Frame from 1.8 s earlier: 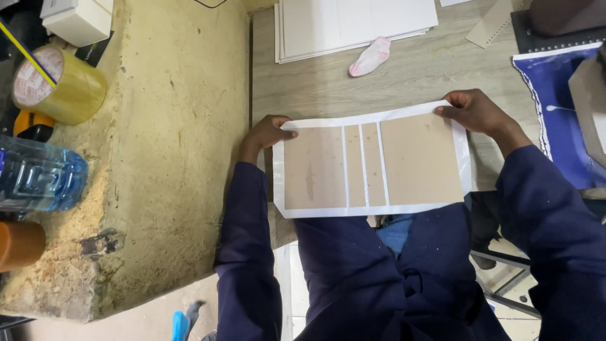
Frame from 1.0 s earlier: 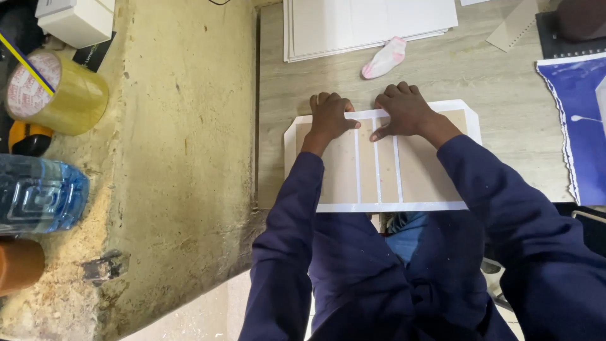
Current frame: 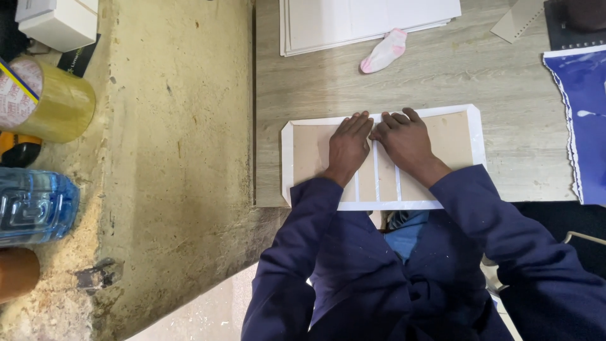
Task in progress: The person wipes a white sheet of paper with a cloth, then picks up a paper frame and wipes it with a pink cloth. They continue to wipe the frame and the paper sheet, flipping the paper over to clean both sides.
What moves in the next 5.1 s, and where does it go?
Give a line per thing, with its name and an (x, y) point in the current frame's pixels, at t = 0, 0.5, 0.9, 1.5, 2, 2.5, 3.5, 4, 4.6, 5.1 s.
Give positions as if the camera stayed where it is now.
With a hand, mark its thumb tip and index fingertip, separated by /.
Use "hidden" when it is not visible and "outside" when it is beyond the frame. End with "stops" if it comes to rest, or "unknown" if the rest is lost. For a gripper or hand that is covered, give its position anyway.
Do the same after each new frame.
white and pink sock: (384, 52) (384, 52) (384, 52) (384, 52) (384, 52) (384, 52) (432, 101) (340, 110) (332, 100) (339, 118)
left hand: (362, 133)/(373, 120) (359, 133)/(370, 131) (340, 135)/(339, 118) (336, 134)/(339, 127) (329, 136)/(325, 126) (324, 136)/(322, 115) (321, 134)/(322, 124) (321, 134)/(317, 118) (322, 133)/(322, 135) (321, 136)/(321, 150)
right hand: (373, 132)/(381, 127) (372, 134)/(372, 132) (370, 130)/(391, 103) (390, 128)/(393, 112) (387, 129)/(410, 118) (406, 128)/(439, 110) (426, 119)/(430, 117) (331, 125)/(334, 116) (331, 106)/(336, 102) (340, 127)/(343, 121)

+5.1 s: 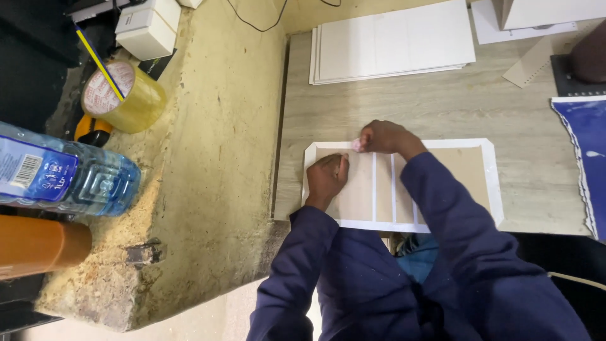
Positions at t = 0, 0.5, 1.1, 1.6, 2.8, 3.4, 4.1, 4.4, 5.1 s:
cardboard cover with white paper border: (400, 186) (403, 194) (379, 223) (403, 226) (398, 173) (395, 174) (398, 177) (397, 176) (393, 180)
white and pink sock: (360, 143) (446, 102) stops
left hand: (344, 156)/(343, 170) (369, 225)/(376, 253) (333, 210)/(323, 202) (374, 233)/(343, 192) (324, 151)/(320, 143) (371, 146)/(367, 137) (375, 162)/(373, 150) (375, 160)/(363, 144) (356, 155)/(342, 140)
right hand: (361, 151)/(363, 147) (432, 127)/(438, 111) (392, 203)/(382, 162) (441, 208)/(448, 207) (452, 139)/(452, 125) (386, 158)/(388, 133) (389, 158)/(393, 152) (390, 158)/(391, 151) (388, 158)/(411, 146)

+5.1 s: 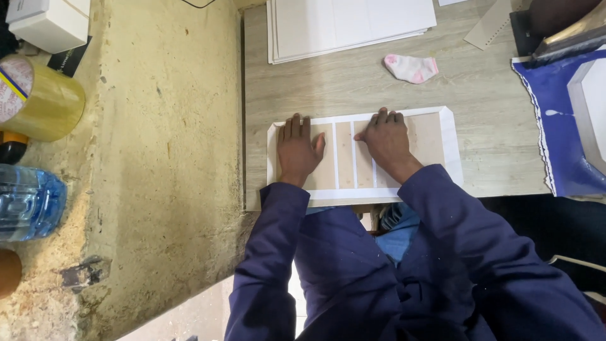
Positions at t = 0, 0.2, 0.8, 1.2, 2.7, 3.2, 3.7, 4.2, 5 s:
white and pink sock: (410, 68) (410, 68) (410, 68) (410, 68) (398, 105) (313, 129) (373, 106) (369, 117) (271, 126)
left hand: (323, 135)/(307, 120) (317, 134)/(306, 124) (298, 135)/(293, 124) (298, 135)/(295, 128) (298, 133)/(297, 125) (299, 136)/(298, 121) (297, 136)/(295, 123) (295, 138)/(295, 125) (306, 140)/(302, 137)
right hand: (355, 134)/(378, 119) (359, 134)/(377, 123) (368, 133)/(394, 117) (380, 132)/(410, 105) (397, 112)/(405, 105) (308, 135)/(316, 125) (368, 110)/(381, 107) (366, 121)/(377, 118) (269, 131)/(277, 122)

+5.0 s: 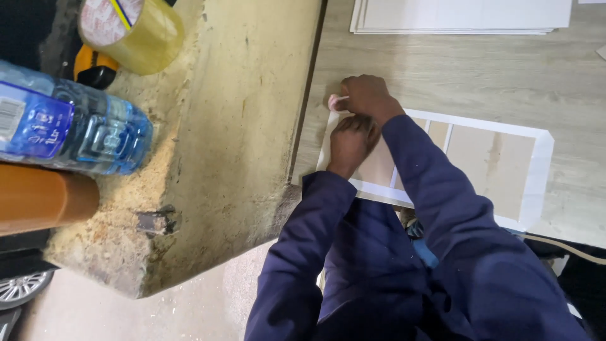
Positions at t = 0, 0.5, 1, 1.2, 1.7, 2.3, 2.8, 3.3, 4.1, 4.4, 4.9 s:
cardboard cover with white paper border: (429, 159) (430, 162) (422, 167) (408, 200) (415, 204) (416, 205) (416, 206) (417, 207) (418, 207) (418, 208) (415, 197)
white and pink sock: (338, 101) (452, 104) (485, 52) stops
left hand: (374, 125)/(370, 121) (369, 129)/(371, 127) (379, 224)/(373, 217) (316, 201)/(314, 191) (370, 116)/(379, 129) (366, 123)/(369, 115) (367, 122)/(370, 113) (368, 123)/(370, 113) (363, 133)/(370, 123) (368, 132)/(372, 125) (370, 110)/(375, 106)
right hand: (334, 106)/(345, 98) (451, 114)/(460, 106) (434, 150)/(448, 123) (428, 183)/(446, 161) (481, 151)/(489, 128) (484, 118)/(488, 111) (496, 123)/(493, 115) (490, 123)/(490, 126) (489, 123)/(493, 128) (490, 126)/(493, 131) (476, 103)/(467, 100)

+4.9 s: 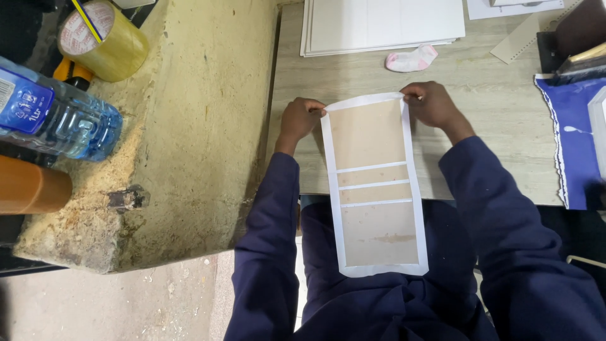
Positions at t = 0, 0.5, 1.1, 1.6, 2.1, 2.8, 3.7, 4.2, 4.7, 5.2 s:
cardboard cover with white paper border: (374, 184) (371, 182) (373, 183) (373, 180) (375, 180) (376, 181) (365, 169) (366, 181) stops
white and pink sock: (411, 60) (411, 60) (411, 60) (411, 60) (397, 63) (428, 106) (430, 94) stops
left hand: (322, 111)/(327, 108) (327, 112)/(330, 110) (338, 128)/(337, 111) (338, 128)/(335, 115) (340, 129)/(339, 113) (333, 129)/(335, 125) (306, 124)/(314, 123) (303, 120)/(319, 114) (312, 114)/(316, 114) (314, 114)/(315, 110)
right hand: (407, 96)/(400, 95) (338, 127)/(343, 109) (349, 129)/(349, 122) (357, 125)/(381, 109) (396, 76)/(394, 69) (438, 109)/(434, 109) (370, 197)/(362, 190) (401, 122)/(401, 123) (387, 101)/(384, 101) (388, 100)/(390, 97)

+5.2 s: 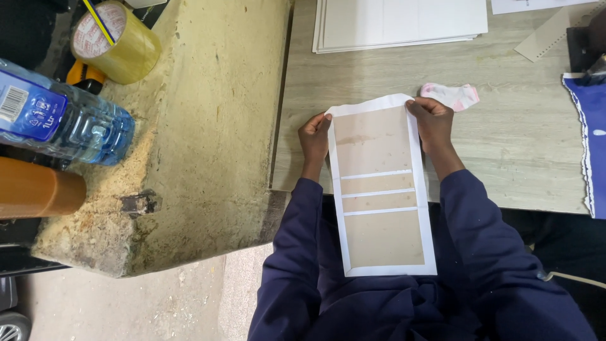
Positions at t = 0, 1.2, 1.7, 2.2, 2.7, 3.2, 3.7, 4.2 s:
left hand: (329, 115)/(330, 111) (328, 116)/(330, 116) (327, 115)/(332, 114) (333, 113)/(333, 116) (339, 124)/(343, 120) (340, 125)/(344, 123) (344, 146)/(347, 131) (345, 145)/(347, 130)
right hand: (407, 102)/(408, 99) (412, 103)/(416, 114) (417, 103)/(420, 114) (418, 102)/(424, 115) (420, 114)/(412, 115) (364, 142)/(369, 120) (366, 146)/(371, 136) (372, 146)/(397, 129)

